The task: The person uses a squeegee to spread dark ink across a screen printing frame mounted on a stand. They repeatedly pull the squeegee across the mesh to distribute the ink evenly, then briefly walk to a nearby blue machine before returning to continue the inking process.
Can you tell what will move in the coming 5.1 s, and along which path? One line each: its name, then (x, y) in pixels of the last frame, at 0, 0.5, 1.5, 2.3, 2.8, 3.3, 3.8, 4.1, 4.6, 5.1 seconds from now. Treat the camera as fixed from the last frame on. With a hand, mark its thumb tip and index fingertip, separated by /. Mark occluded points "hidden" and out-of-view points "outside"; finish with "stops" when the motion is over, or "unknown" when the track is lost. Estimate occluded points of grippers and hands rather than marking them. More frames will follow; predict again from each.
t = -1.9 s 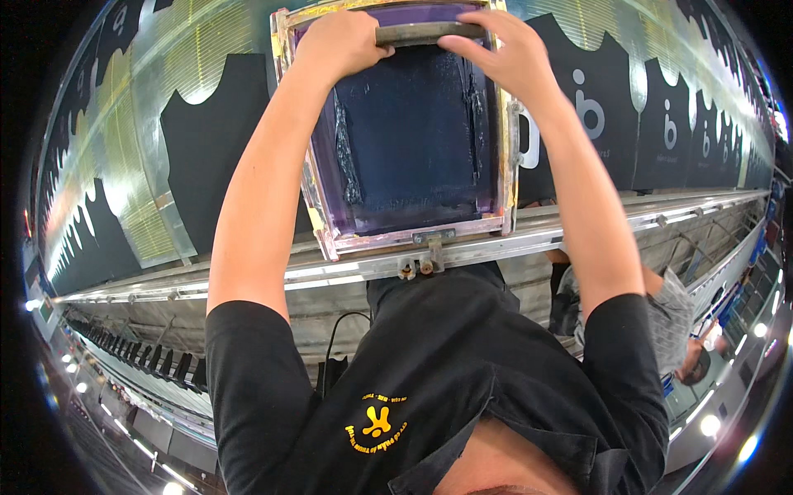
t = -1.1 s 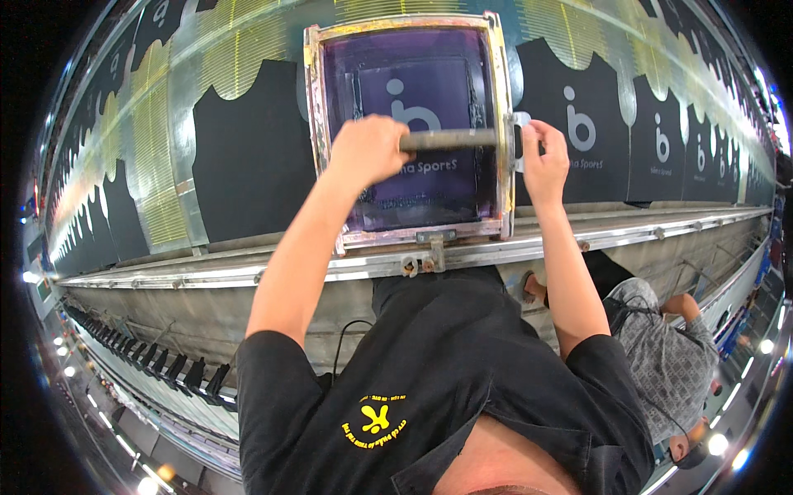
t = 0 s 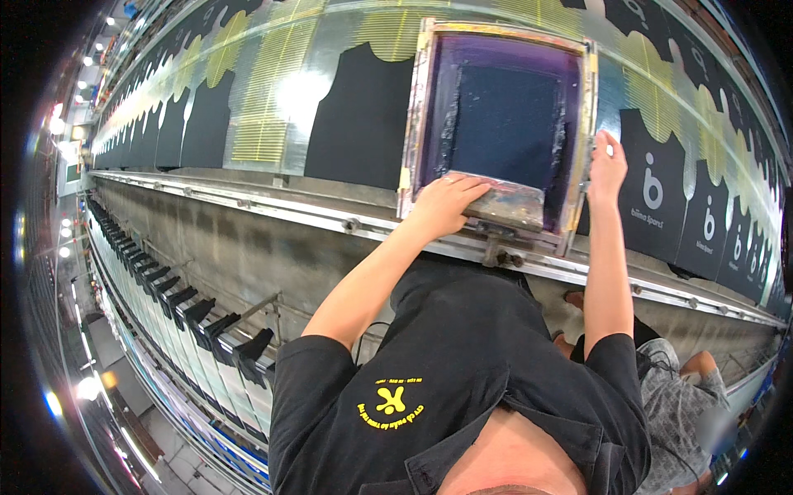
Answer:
ink-stained squeegee: (493, 200) (366, 180) (395, 94) (401, 61) (367, 179) (274, 168) (172, 142) (166, 140) (187, 136) (208, 97)
screen printing frame with purple mesh: (501, 130) (382, 115) (378, 125) (394, 121) (374, 112) (261, 113) (212, 121) (200, 125) stops
left hand: (461, 212)/(486, 187) (336, 184)/(358, 162) (380, 102)/(376, 94) (375, 71)/(385, 65) (345, 189)/(363, 166) (266, 179)/(271, 161) (172, 156)/(173, 153) (167, 148)/(168, 149) (187, 146)/(185, 152) (199, 104)/(204, 97)
right hand: (600, 132)/(599, 131) (472, 120)/(480, 118) (406, 102)/(414, 90) (479, 120)/(491, 122) (479, 98)/(489, 99) (352, 69)/(366, 62) (250, 98)/(259, 91) (237, 113)/(244, 106) (237, 119)/(247, 111) (239, 120)/(249, 113)

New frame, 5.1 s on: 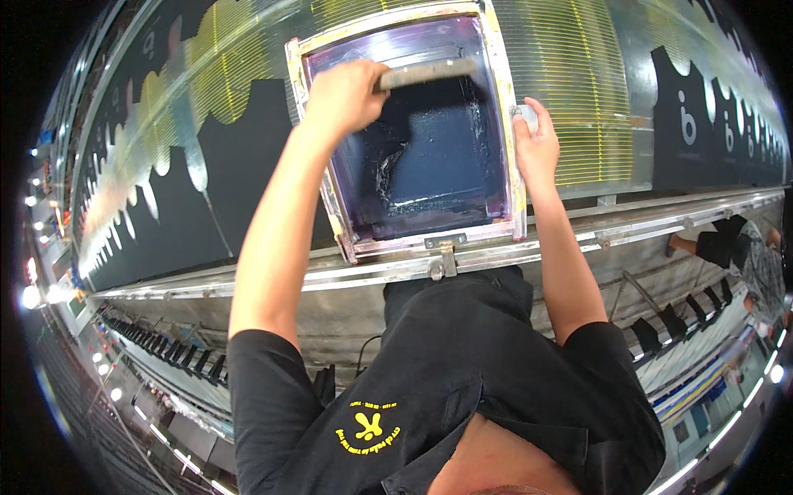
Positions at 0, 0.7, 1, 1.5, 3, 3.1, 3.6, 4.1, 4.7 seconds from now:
ink-stained squeegee: (415, 77) (410, 71) (431, 199) (414, 65) (267, 224) (254, 185) (238, 115) (272, 231) (240, 123)
screen printing frame with purple mesh: (413, 134) (406, 144) (406, 144) (413, 132) (264, 170) (267, 171) (237, 192) (237, 192) (273, 172)
left hand: (383, 95)/(385, 78) (387, 92)/(370, 87) (398, 208)/(398, 188) (387, 91)/(374, 79) (246, 238)/(250, 216) (235, 202)/(238, 183) (230, 132)/(225, 123) (256, 240)/(255, 223) (228, 145)/(231, 131)
right hand: (517, 118)/(525, 104) (425, 83)/(443, 64) (458, 196)/(461, 181) (538, 102)/(546, 100) (335, 136)/(348, 125) (337, 137)/(349, 126) (248, 115)/(255, 95) (289, 230)/(279, 221) (337, 135)/(354, 129)

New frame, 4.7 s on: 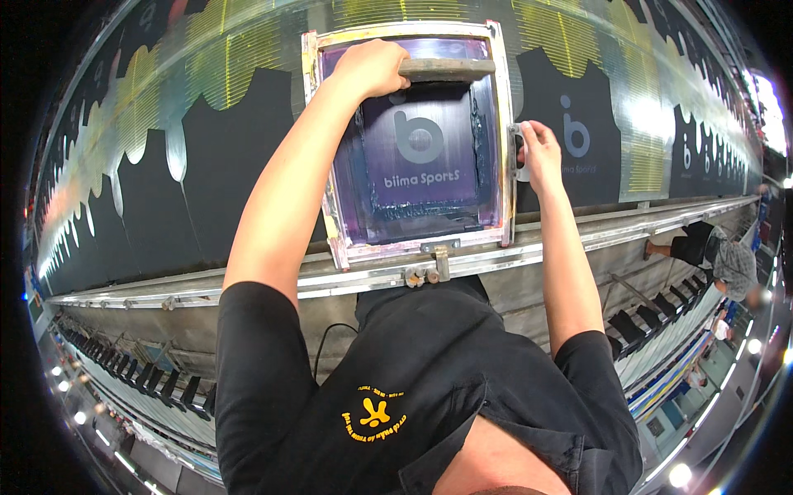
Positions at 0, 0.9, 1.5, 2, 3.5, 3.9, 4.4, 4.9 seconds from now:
ink-stained squeegee: (434, 71) (387, 224) (257, 227) (248, 102) (237, 158) (248, 249) (175, 265) (146, 172)
screen printing frame with purple mesh: (415, 142) (369, 140) (262, 167) (245, 179) (245, 173) (219, 191) (161, 206) (167, 211)
left hand: (402, 88)/(403, 74) (351, 246)/(363, 214) (230, 242)/(238, 218) (226, 121)/(224, 109) (219, 180)/(226, 155) (240, 271)/(237, 246) (165, 283)/(164, 262) (137, 187)/(140, 173)
right hand: (522, 124)/(522, 123) (483, 95)/(483, 92) (337, 140)/(351, 130) (296, 115)/(318, 95) (328, 127)/(338, 124) (312, 120)/(323, 110) (205, 182)/(211, 173) (203, 184)/(212, 175)

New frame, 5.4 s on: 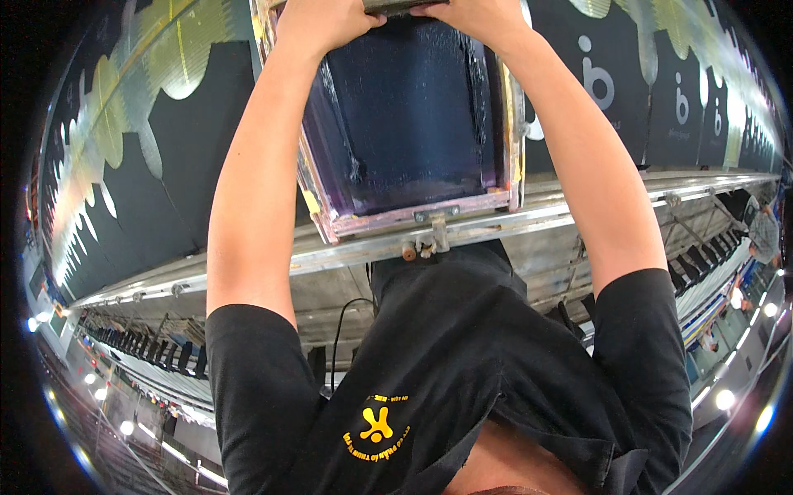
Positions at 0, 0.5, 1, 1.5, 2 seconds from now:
ink-stained squeegee: (403, 6) (424, 169) (409, 11) (421, 192) (261, 225)
screen printing frame with purple mesh: (399, 109) (399, 109) (399, 95) (394, 117) (218, 161)
left hand: (376, 22)/(355, 17) (401, 182)/(394, 167) (358, 32)/(375, 14) (391, 215)/(405, 186) (245, 247)/(243, 217)
right hand: (420, 18)/outside (458, 167)/(470, 150) (527, 63)/(527, 64) (542, 45)/(537, 41) (326, 92)/(331, 84)

